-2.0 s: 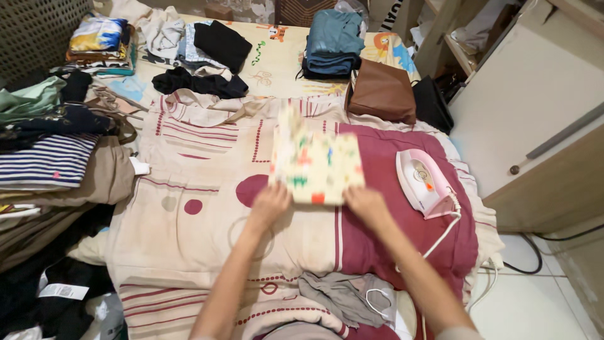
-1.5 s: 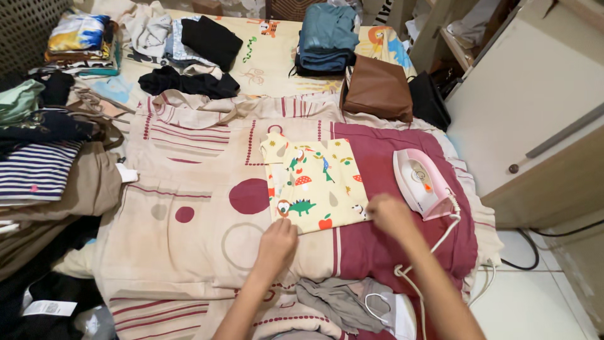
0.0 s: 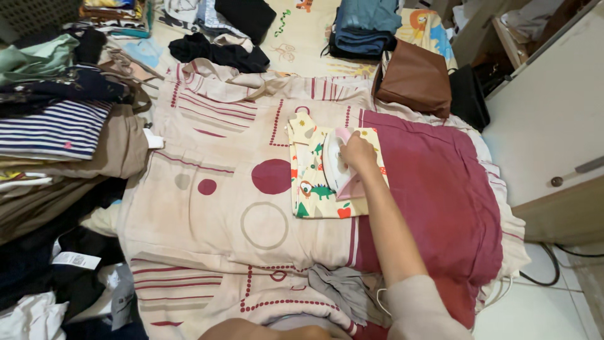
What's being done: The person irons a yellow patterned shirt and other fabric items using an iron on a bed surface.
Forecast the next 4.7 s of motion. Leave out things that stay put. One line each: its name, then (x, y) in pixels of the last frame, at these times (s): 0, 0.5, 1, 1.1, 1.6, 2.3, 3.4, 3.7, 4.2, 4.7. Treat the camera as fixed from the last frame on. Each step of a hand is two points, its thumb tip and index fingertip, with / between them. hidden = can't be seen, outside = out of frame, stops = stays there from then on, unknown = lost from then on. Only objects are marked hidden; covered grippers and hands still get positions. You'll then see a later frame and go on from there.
pink and white iron: (342, 164) (351, 211) (337, 167) (336, 168) (334, 199) (348, 202) (325, 151) (315, 136) (305, 129) (305, 126)
left hand: (302, 275)/(301, 265) (299, 252)/(300, 246) (298, 208)/(290, 203) (300, 211)/(291, 206) (299, 213)/(293, 211) (298, 216)/(291, 214) (298, 214)/(290, 215) stops
right hand: (343, 147)/(356, 138) (352, 200)/(367, 191) (336, 153)/(349, 147) (338, 155)/(350, 146) (328, 186)/(342, 182) (345, 191)/(350, 179) (328, 152)/(330, 138) (320, 136)/(322, 124) (309, 131)/(311, 118) (313, 124)/(316, 116)

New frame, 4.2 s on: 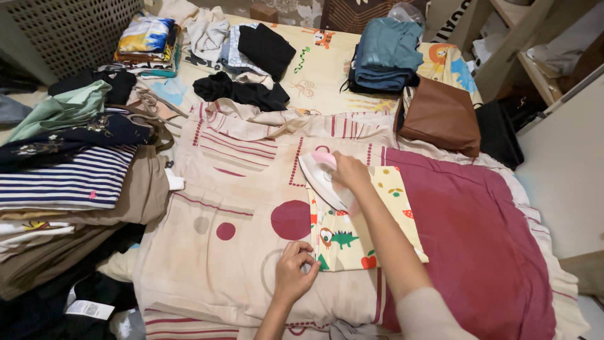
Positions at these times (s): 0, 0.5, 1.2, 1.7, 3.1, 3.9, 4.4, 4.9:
pink and white iron: (329, 181) (328, 176) (406, 267) (376, 203) (435, 244) (404, 192) (435, 209) (434, 274)
right hand: (331, 174)/(333, 160) (335, 166)/(338, 157) (411, 258)/(423, 248) (372, 186)/(386, 184) (432, 231)/(448, 224) (407, 181)/(413, 174) (432, 193)/(453, 193) (445, 263)/(456, 252)

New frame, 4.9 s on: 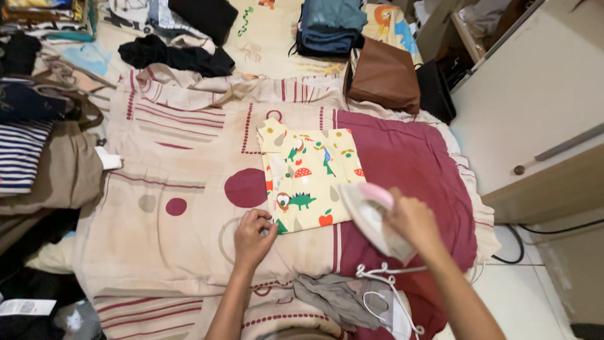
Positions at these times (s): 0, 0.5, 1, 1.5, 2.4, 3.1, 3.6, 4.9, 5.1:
pink and white iron: (377, 218) (335, 177) (334, 212) (308, 218) (311, 226) (294, 239) (292, 242) (310, 185) (312, 220)
left hand: (276, 225)/(269, 230) (274, 228)/(269, 232) (272, 229)/(269, 232) (269, 232)/(269, 232) (246, 234)/(244, 221) (182, 229)/(186, 224) (186, 229)/(191, 227) (271, 239)/(267, 237) (273, 239)/(269, 235)
right hand: (386, 207)/(395, 197) (333, 167)/(344, 157) (330, 199)/(342, 191) (305, 204)/(319, 201) (318, 233)/(317, 205) (307, 236)/(296, 215) (304, 236)/(290, 220) (305, 165)/(315, 148) (307, 205)/(315, 182)

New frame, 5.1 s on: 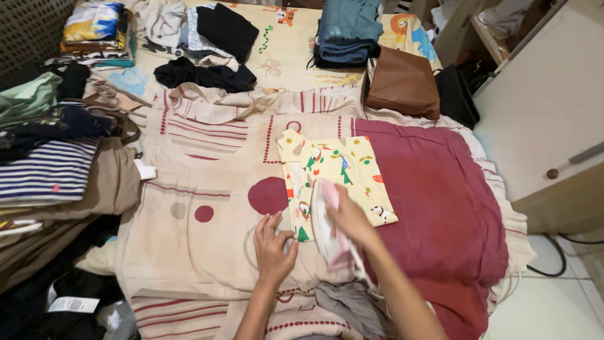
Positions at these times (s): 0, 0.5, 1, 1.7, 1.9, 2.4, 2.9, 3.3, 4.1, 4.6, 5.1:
yellow patterned shirt: (334, 185) (335, 182) (336, 185) (335, 184) (333, 184) (334, 183) (336, 182) (336, 183) (336, 186) (346, 181) (346, 177)
pink and white iron: (333, 223) (328, 170) (355, 223) (307, 168) (313, 172) (334, 180) (304, 147) (373, 218) (368, 183) (469, 187) (473, 189)
left hand: (295, 241)/(292, 237) (294, 239)/(291, 234) (297, 238)/(292, 238) (296, 238)/(290, 235) (296, 237)/(290, 235) (297, 237)/(290, 236) (297, 236)/(289, 234) (300, 238)/(292, 237) (299, 238)/(293, 237) (318, 174)/(313, 173) (344, 157)/(348, 144)
right hand: (328, 207)/(337, 186) (328, 152)/(339, 137) (351, 217)/(352, 189) (311, 160)/(305, 146) (313, 164)/(315, 149) (334, 169)/(340, 156) (301, 137)/(310, 127) (369, 205)/(381, 193) (360, 168)/(372, 158) (479, 173)/(488, 164) (406, 209)/(402, 197)

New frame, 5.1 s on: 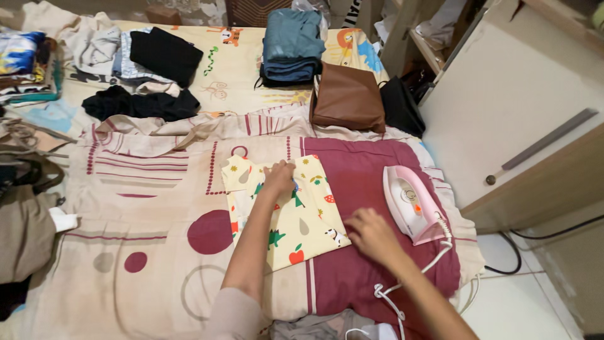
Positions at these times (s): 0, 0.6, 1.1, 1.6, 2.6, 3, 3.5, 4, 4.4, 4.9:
yellow patterned shirt: (286, 208) (276, 218) (260, 293) (261, 298) (264, 215) (264, 232) (264, 224) (255, 229) (250, 232) (248, 235)
pink and white iron: (412, 203) (412, 203) (412, 203) (412, 203) (412, 203) (413, 204) (404, 220) (363, 235) (359, 239) (288, 226)
left hand: (291, 181)/(295, 167) (251, 238)/(242, 226) outside outside (163, 245)/(149, 211) (159, 243)/(143, 219) (140, 239)/(136, 227) (156, 261)/(145, 266) (150, 263)/(142, 272) (145, 264)/(140, 277)
right hand: (352, 235)/(348, 222) (340, 254)/(339, 238) (316, 318)/(320, 311) (342, 241)/(346, 223) (387, 224)/(393, 212) (426, 200)/(438, 191) (408, 217)/(428, 212) (361, 223)/(378, 218) (354, 229)/(369, 218) (294, 222)/(292, 210)

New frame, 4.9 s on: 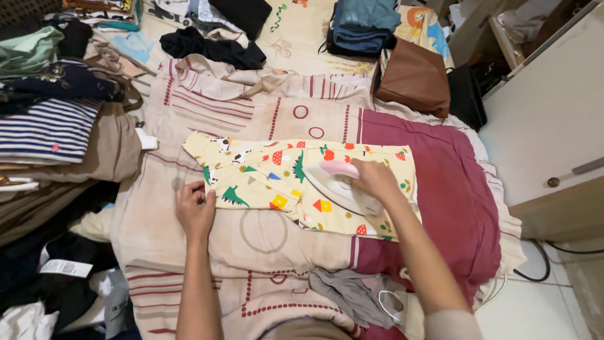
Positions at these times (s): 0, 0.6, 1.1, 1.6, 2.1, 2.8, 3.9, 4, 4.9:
pink and white iron: (342, 185) (411, 224) (349, 210) (260, 192) (334, 189) (265, 175) (365, 172) (333, 168) (402, 188)
left hand: (212, 193)/(207, 203) (213, 193)/(207, 203) (207, 197)/(204, 202) (205, 198)/(203, 202) (204, 200)/(203, 203) (202, 198)/(202, 200) (256, 186)/(242, 170) (255, 188)/(240, 172) (237, 244)/(241, 242)
right hand: (351, 182)/(351, 171) (423, 220)/(428, 207) (365, 205)/(365, 191) (261, 188)/(268, 176) (344, 182)/(342, 165) (274, 169)/(267, 154) (363, 168)/(371, 158) (329, 164)/(339, 154) (412, 184)/(414, 172)

